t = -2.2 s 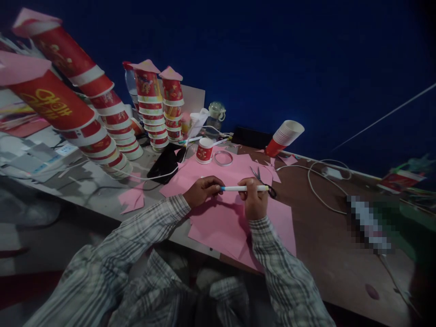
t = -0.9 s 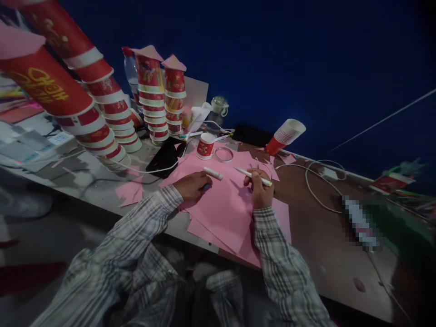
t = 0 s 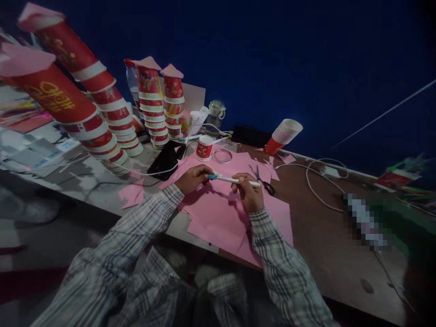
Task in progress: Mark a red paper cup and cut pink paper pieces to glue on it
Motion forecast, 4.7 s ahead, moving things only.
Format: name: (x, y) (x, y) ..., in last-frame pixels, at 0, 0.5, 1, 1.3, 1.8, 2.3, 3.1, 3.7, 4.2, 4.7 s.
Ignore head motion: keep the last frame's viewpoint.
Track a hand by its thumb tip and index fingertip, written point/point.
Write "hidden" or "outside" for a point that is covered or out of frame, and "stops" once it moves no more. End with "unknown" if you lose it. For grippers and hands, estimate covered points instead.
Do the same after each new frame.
white pen with blue cap: (234, 181) (231, 185) (228, 184) (224, 183) (229, 153) (214, 140) (211, 138) (211, 138) (211, 138) hidden
black smartphone: (251, 137) (251, 137) (251, 137) (251, 137) (251, 137) (251, 137) (245, 136) (250, 119) (247, 88) (239, 105)
left hand: (212, 178)/(212, 175) (212, 179)/(215, 178) (215, 179)/(215, 179) (214, 176)/(215, 174) (216, 187)/(219, 186) (216, 187)/(220, 188) (215, 188)/(219, 189) (214, 182)/(218, 183) (210, 135)/(204, 118) unknown
right hand: (238, 177)/(233, 179) (231, 183)/(227, 183) (228, 185)/(224, 184) (229, 185)/(224, 183) (232, 165)/(231, 155) (217, 150)/(217, 139) (248, 130)/(248, 126) (252, 118)/(248, 118) (234, 95)/(228, 100) (251, 90)/(258, 62)

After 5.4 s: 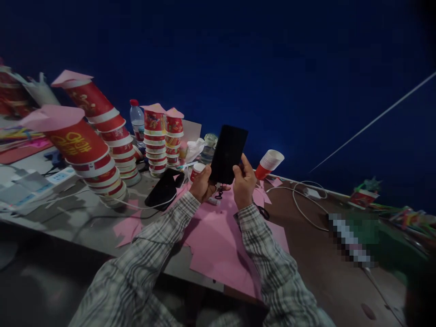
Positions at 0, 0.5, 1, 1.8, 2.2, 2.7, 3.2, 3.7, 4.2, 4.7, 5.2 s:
right hand: (236, 165)/(241, 152) (234, 164)/(235, 154) (229, 165)/(229, 165) (246, 156)/(233, 158) (229, 169)/(233, 159) (252, 154)/(237, 158) (265, 140)/(254, 144) (226, 162)/(229, 158) (222, 174)/(228, 164) unknown

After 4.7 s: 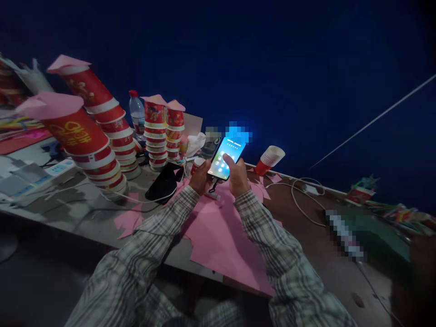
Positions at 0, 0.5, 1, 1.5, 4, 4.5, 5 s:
black smartphone: (228, 155) (227, 155) (227, 155) (228, 155) (239, 160) (238, 159) (235, 157)
left hand: (212, 158)/(220, 157) (211, 157)/(219, 160) (212, 157)/(219, 157) (212, 157)/(221, 160) (230, 211)/(232, 208) (230, 211)/(231, 210) (223, 210)/(225, 207)

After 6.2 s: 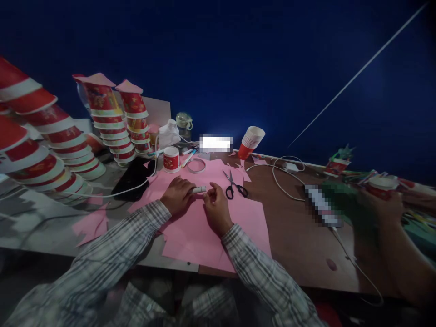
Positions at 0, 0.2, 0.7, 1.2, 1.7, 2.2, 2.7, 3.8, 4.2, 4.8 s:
white glue stick: (199, 190) (202, 193) (202, 193) (204, 192) (210, 189) (208, 190) (209, 190) (210, 188) (215, 185) (215, 188)
left hand: (195, 194)/(196, 190) (201, 198)/(199, 194) (202, 199)/(200, 195) (202, 201)/(203, 197) (203, 200)/(202, 193) (202, 198)/(199, 195) (200, 197)/(199, 197) (199, 196)/(200, 201) (199, 199)/(199, 192) (196, 199)/(196, 191)
right hand: (205, 194)/(208, 183) (205, 196)/(205, 185) (205, 196)/(204, 189) (203, 194)/(204, 193) (214, 184)/(215, 190) (212, 186)/(215, 191) (212, 186)/(215, 191) (208, 190)/(209, 190) (211, 188)/(216, 189) (212, 189)/(216, 190)

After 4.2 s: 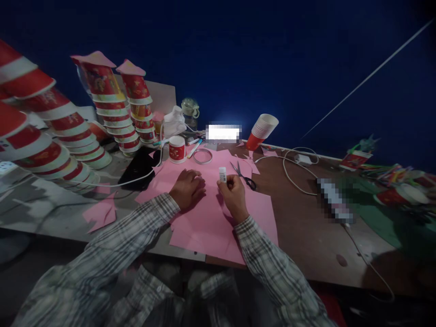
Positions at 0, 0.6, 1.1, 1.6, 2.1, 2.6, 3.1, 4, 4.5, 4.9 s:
white glue stick: (223, 176) (223, 179) (224, 181) (222, 181) (221, 180) (221, 181) (220, 182) (218, 183) (213, 182) (219, 182)
pink paper sheet: (205, 216) (205, 216) (206, 216) (207, 216) (207, 215) (208, 219) (208, 221) (201, 218) (213, 246) (211, 236)
left hand: (205, 190)/(205, 183) (202, 190)/(202, 182) (202, 194)/(202, 182) (201, 195)/(202, 182) (203, 200)/(205, 189) (205, 206)/(208, 194) (209, 198)/(207, 201) (215, 196)/(217, 190) (227, 221)/(229, 225) (222, 210)/(222, 207)
right hand: (218, 180)/(224, 181) (219, 181)/(223, 181) (220, 181)/(225, 185) (219, 182)/(223, 184) (219, 183)/(221, 183) (222, 184)/(223, 183) (220, 184)/(223, 183) (220, 184)/(220, 182) (211, 189)/(209, 185) (220, 184)/(220, 178)

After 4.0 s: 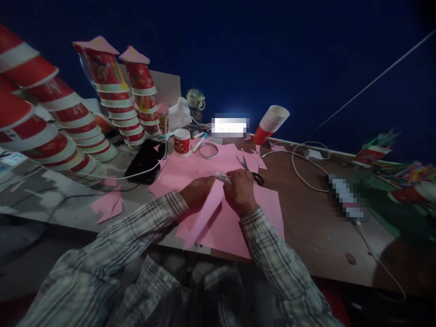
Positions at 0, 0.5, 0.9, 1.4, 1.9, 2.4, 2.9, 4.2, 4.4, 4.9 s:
white glue stick: (223, 178) (219, 177) (225, 176) (218, 173) (216, 176) (215, 176) (215, 175) (244, 171) (248, 174) (247, 176)
pink paper sheet: (206, 213) (219, 240) (216, 230) (213, 224) stops
left hand: (220, 190)/(223, 184) (233, 215)/(234, 220) (228, 205)/(227, 202) (212, 177)/(215, 160) (211, 176)/(209, 175) (211, 174)/(205, 180) (206, 170)/(202, 180) (209, 177)/(211, 169) (211, 180)/(214, 174) (211, 181)/(213, 178)
right hand: (225, 179)/(226, 176) (216, 183)/(215, 180) (226, 178)/(226, 173) (223, 180)/(220, 173) (226, 175)/(224, 176) (223, 175)/(219, 176) (222, 175)/(217, 175) (246, 166)/(248, 177) (248, 167)/(247, 175) (247, 166)/(245, 176)

